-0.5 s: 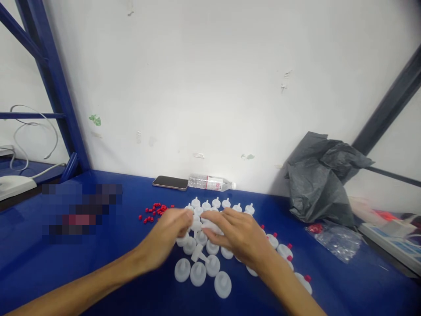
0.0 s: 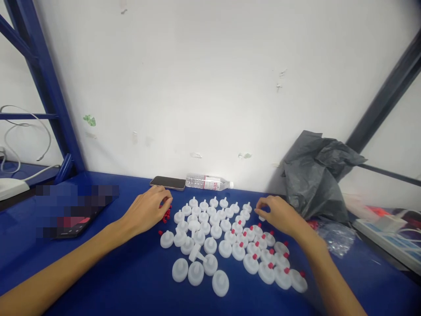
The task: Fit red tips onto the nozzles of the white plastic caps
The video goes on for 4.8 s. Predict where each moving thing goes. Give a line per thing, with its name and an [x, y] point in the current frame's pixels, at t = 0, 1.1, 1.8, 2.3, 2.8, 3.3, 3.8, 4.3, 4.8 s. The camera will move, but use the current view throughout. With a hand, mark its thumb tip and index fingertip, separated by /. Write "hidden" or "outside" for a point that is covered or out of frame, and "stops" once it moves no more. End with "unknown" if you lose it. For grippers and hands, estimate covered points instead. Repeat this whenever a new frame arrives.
white plastic cap: hidden [236, 207] [207, 237] [201, 229] [243, 210] hidden hidden hidden hidden
white plastic cap: hidden hidden hidden hidden [231, 237] [231, 237] [230, 231] [223, 220] [212, 241]
small red tip: hidden hidden hidden hidden hidden hidden [233, 225] [215, 216] hidden
left hand: [172, 198]/[170, 204] [170, 202]/[175, 202] [196, 242]/[200, 237] [196, 220]/[188, 237] [169, 194]/[168, 202] [168, 200]/[172, 202] [165, 203]/[170, 205] [182, 211]/[189, 207] [198, 248]/[195, 252]
right hand: [258, 209]/[259, 212] [242, 203]/[246, 207] [192, 251]/[192, 212] [195, 236]/[188, 211] [237, 207]/[235, 207] [236, 217]/[235, 222] [231, 223]/[233, 226] [214, 220]/[217, 212] [196, 255]/[212, 233]

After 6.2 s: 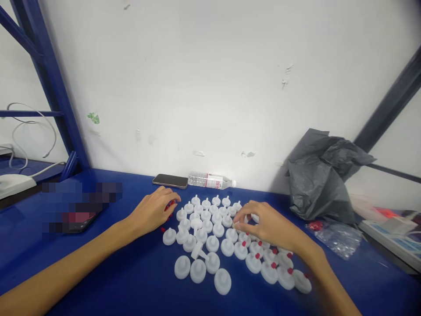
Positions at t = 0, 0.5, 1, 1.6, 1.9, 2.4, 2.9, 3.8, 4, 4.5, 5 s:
white plastic cap: [244, 237] [243, 220] [217, 230] [207, 233] [231, 209] [249, 216] hidden hidden hidden hidden hidden
white plastic cap: [241, 250] [241, 250] [241, 250] [241, 250] [241, 250] [241, 250] [241, 250] [239, 240] [233, 232] [219, 258] [210, 255]
small red tip: hidden [248, 214] [209, 227] hidden hidden hidden hidden hidden hidden hidden hidden
small red tip: [244, 244] [244, 244] [244, 244] [244, 244] [244, 244] [244, 244] [244, 244] [244, 233] [232, 223] [209, 248] hidden
left hand: [175, 202]/[180, 203] [173, 194]/[179, 195] [199, 234]/[207, 225] [203, 223]/[195, 246] [181, 193]/[166, 206] [177, 198]/[178, 200] [177, 204]/[178, 208] [179, 197]/[181, 202] [181, 199]/[184, 203] [195, 249]/[205, 232] [199, 258]/[190, 266]
right hand: [237, 225]/[236, 226] [247, 214]/[249, 218] [210, 238]/[209, 209] [200, 245]/[198, 217] [228, 213]/[224, 203] [246, 212]/[248, 215] [246, 235]/[249, 239] [238, 237]/[239, 242] [234, 223]/[238, 230] [206, 260]/[204, 213] [199, 270]/[195, 224]

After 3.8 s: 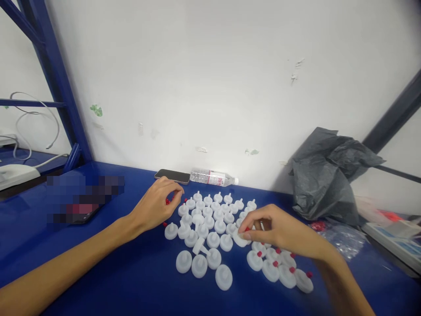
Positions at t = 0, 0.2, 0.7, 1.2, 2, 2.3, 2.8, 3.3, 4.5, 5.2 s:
white plastic cap: [241, 237] [235, 228] [221, 254] [212, 251] [248, 210] [244, 240] [239, 252] stops
white plastic cap: hidden hidden hidden hidden hidden hidden [252, 231] [252, 232] [217, 240] [252, 214]
small red tip: [247, 230] [235, 220] [211, 244] hidden hidden hidden hidden hidden hidden hidden
left hand: [181, 192]/[182, 197] [182, 194]/[185, 198] [197, 244]/[207, 228] [201, 254]/[191, 261] [168, 180]/[165, 189] [173, 187]/[177, 190] [178, 199]/[181, 199] [178, 200]/[178, 204] [211, 238]/[203, 240] [177, 190]/[174, 195]
right hand: [241, 234]/[241, 239] [237, 219]/[240, 226] [208, 256]/[206, 209] [201, 266]/[197, 220] [244, 209]/[245, 209] [239, 235]/[247, 242] [247, 220]/[250, 226] [256, 226]/[257, 230] [204, 259]/[208, 205] [251, 210]/[252, 213]

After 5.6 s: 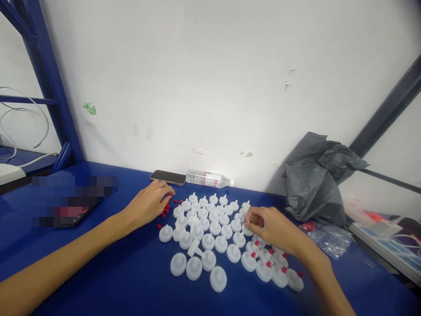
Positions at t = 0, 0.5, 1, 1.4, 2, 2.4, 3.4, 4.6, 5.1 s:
white plastic cap: hidden hidden [256, 227] [256, 205] [215, 244] [211, 244] [251, 222] hidden hidden
white plastic cap: hidden hidden hidden hidden hidden hidden hidden [224, 238] [213, 236]
small red tip: hidden hidden [259, 222] [261, 201] [202, 240] hidden hidden hidden hidden
left hand: [170, 195]/[174, 196] [170, 197]/[172, 200] [167, 197]/[170, 201] [167, 196]/[169, 201] [195, 236]/[206, 235] [203, 248]/[197, 257] [173, 193]/[174, 196] [200, 239]/[210, 229] [200, 240]/[197, 250]
right hand: [246, 222]/[250, 229] [245, 224]/[247, 231] [256, 225]/[256, 226] [259, 203]/[261, 205] [199, 267]/[205, 214] [195, 272]/[197, 222] [253, 217]/[254, 222] [217, 241]/[221, 210] [203, 251]/[208, 221]

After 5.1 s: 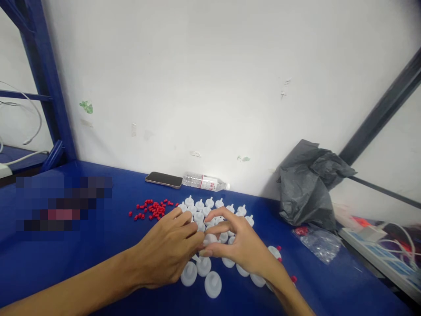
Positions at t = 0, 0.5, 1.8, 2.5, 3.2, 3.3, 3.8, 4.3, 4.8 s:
white plastic cap: [210, 241] [261, 212] hidden hidden hidden hidden hidden hidden hidden
white plastic cap: hidden hidden [255, 225] [200, 247] [267, 241] [272, 240] hidden hidden hidden
white plastic cap: hidden hidden hidden hidden hidden hidden hidden [243, 228] [206, 252]
left hand: [196, 245]/[194, 256] [168, 187]/[169, 193] [173, 201]/[177, 206] [189, 250]/[182, 259] [170, 197]/[172, 203] [170, 199]/[173, 200] [166, 202]/[169, 207] [172, 198]/[176, 199] [194, 252]/[191, 259]
right hand: [200, 256]/[205, 226] [257, 207]/[259, 207] [254, 223]/[254, 222] [180, 262]/[182, 249] unknown

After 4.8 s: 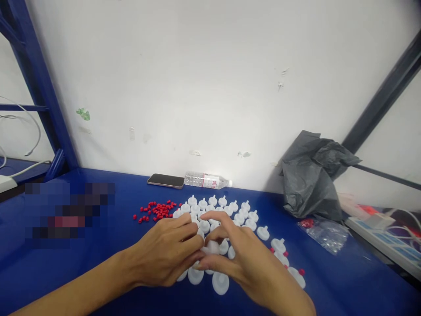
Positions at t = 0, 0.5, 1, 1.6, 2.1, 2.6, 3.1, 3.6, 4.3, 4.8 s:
white plastic cap: [210, 250] [251, 227] [263, 234] hidden hidden hidden hidden hidden hidden hidden
white plastic cap: hidden hidden hidden [255, 230] [236, 237] [212, 263] [238, 225] [253, 243] hidden hidden
white plastic cap: [249, 263] [249, 263] [249, 263] [249, 263] [249, 263] [249, 263] [249, 263] [249, 263] [249, 266] [228, 233]
small red tip: [253, 256] [253, 256] [253, 256] [253, 256] [253, 256] [253, 256] [253, 256] [253, 256] [244, 241] [236, 229]
left hand: [199, 252]/[196, 258] [167, 187]/[160, 198] [168, 200]/[169, 203] [167, 192]/[172, 191] [195, 239]/[206, 233] [201, 252]/[200, 251] [164, 184]/[155, 202] [170, 204]/[169, 208] [166, 205]/[168, 207] [184, 216]/[188, 211]
right hand: [199, 265]/[198, 223] [248, 226]/[247, 227] [264, 230]/[258, 229] [257, 227]/[260, 232] [232, 237]/[235, 232] [201, 276]/[200, 235] [235, 226]/[232, 220] [254, 235]/[255, 240] [251, 263]/[249, 260] [232, 232]/[226, 227]

